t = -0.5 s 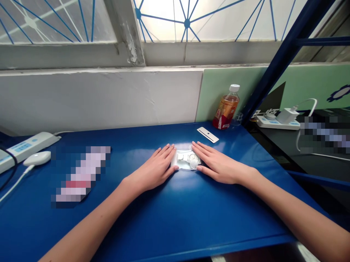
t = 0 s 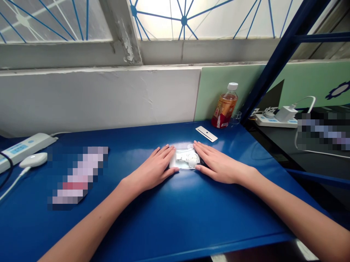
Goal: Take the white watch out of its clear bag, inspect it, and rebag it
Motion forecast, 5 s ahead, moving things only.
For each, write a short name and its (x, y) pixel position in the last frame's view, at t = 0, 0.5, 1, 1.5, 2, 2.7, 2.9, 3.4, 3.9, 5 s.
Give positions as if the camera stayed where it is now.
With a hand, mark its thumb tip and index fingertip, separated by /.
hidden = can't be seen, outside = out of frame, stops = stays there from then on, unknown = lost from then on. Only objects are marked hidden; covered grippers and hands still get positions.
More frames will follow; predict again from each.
left hand: (179, 170)/(178, 151) (182, 174)/(177, 150) (180, 166)/(177, 153) (181, 165)/(181, 149) (183, 174)/(184, 156) (182, 178)/(180, 154) (179, 184)/(176, 154) (177, 179)/(174, 152) (183, 175)/(178, 153) (186, 172)/(184, 153)
right hand: (196, 169)/(191, 147) (199, 176)/(196, 143) (200, 165)/(190, 156) (200, 150)/(196, 152) (198, 167)/(190, 150) (196, 176)/(191, 150) (198, 177)/(193, 148) (200, 175)/(193, 150) (200, 175)/(193, 149) (195, 161)/(189, 147)

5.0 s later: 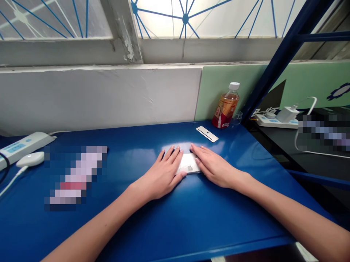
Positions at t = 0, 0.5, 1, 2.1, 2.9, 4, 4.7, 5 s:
white wristwatch: hidden hidden hidden (194, 159) (200, 156) (215, 144) (210, 136) (189, 128)
clear plastic bag with white card: (188, 163) (189, 163) (186, 162) (184, 162) (183, 160) (185, 162) (168, 156) (168, 156)
left hand: (186, 173)/(185, 153) (186, 172)/(185, 154) (178, 173)/(180, 154) (184, 172)/(181, 154) (184, 170)/(180, 152) (187, 173)/(181, 151) (184, 160)/(180, 141) (188, 140)/(198, 152)
right hand: (196, 162)/(189, 147) (198, 161)/(186, 149) (202, 158)/(195, 156) (198, 164)/(193, 159) (200, 163)/(195, 154) (204, 147)/(213, 147) (204, 115)/(195, 124) (184, 105)/(171, 108)

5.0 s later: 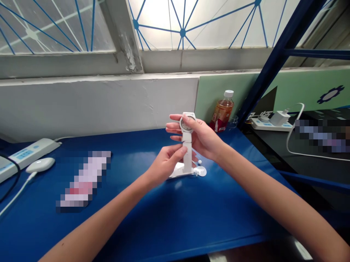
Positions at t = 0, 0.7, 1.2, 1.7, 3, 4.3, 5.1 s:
white wristwatch: (188, 136) (184, 150) stops
left hand: (187, 147)/(195, 157) (188, 154)/(201, 163) (188, 154)/(199, 164) (189, 156)/(199, 165) (190, 156)/(199, 165) (190, 156)/(198, 164) (191, 157)/(199, 162)
right hand: (182, 117)/(171, 119) (182, 131)/(167, 135) (179, 135)/(167, 139) (188, 125)/(167, 139) (188, 126)/(166, 139) (179, 137)/(169, 135) (180, 135)/(169, 135)

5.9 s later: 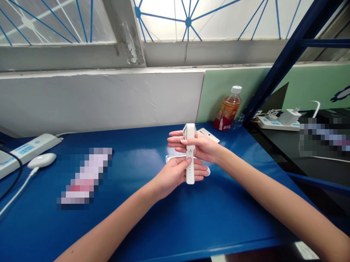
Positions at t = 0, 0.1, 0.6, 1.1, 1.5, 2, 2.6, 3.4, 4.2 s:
white wristwatch: (190, 149) (190, 149) (189, 149) (188, 149) (188, 149) (194, 134) (185, 137) (187, 148) (188, 148)
left hand: (198, 158)/(205, 164) (198, 157)/(204, 164) (197, 157)/(204, 163) (193, 157)/(203, 162) (195, 158)/(204, 163) (175, 145)/(198, 157) (189, 149)/(193, 148) (199, 159)/(205, 165) (195, 156)/(204, 166)
right hand: (181, 143)/(172, 135) (181, 141)/(172, 136) (183, 134)/(173, 137) (190, 122)/(172, 136) (192, 122)/(172, 136) (202, 113)/(198, 118) (187, 126)/(176, 133) (192, 121)/(172, 133) (196, 117)/(171, 135)

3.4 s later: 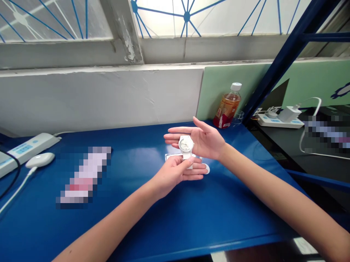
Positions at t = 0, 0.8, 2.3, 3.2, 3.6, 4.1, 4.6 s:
white wristwatch: (186, 146) (187, 146) (187, 144) (183, 147) (195, 150) (203, 152) (200, 155)
clear plastic bag with white card: (172, 157) (172, 157) (172, 157) (172, 157) (172, 157) (188, 162) (187, 159)
left hand: (199, 157)/(204, 163) (194, 154)/(203, 164) (195, 151)/(200, 162) (176, 145)/(185, 166) (181, 145)/(186, 153) (192, 173)/(190, 155) (191, 168)/(189, 153)
right hand: (191, 119)/(170, 131) (195, 115)/(170, 133) (193, 117)/(171, 130) (192, 141)/(183, 137) (204, 143)/(200, 144) (208, 144)/(206, 148) (201, 150)/(199, 151)

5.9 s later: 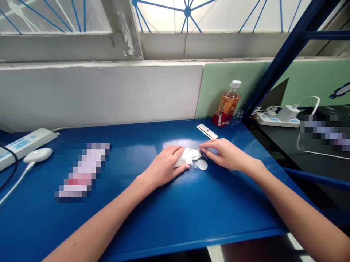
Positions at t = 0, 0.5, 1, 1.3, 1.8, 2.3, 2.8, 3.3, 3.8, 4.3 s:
right hand: (203, 152)/(198, 154) (197, 158)/(189, 149) (194, 152)/(193, 141) (200, 149)/(195, 143) (197, 153)/(190, 152) (193, 165)/(188, 153) (187, 177)/(185, 153) (187, 181)/(185, 154) (190, 176)/(184, 155) (186, 173)/(185, 151)

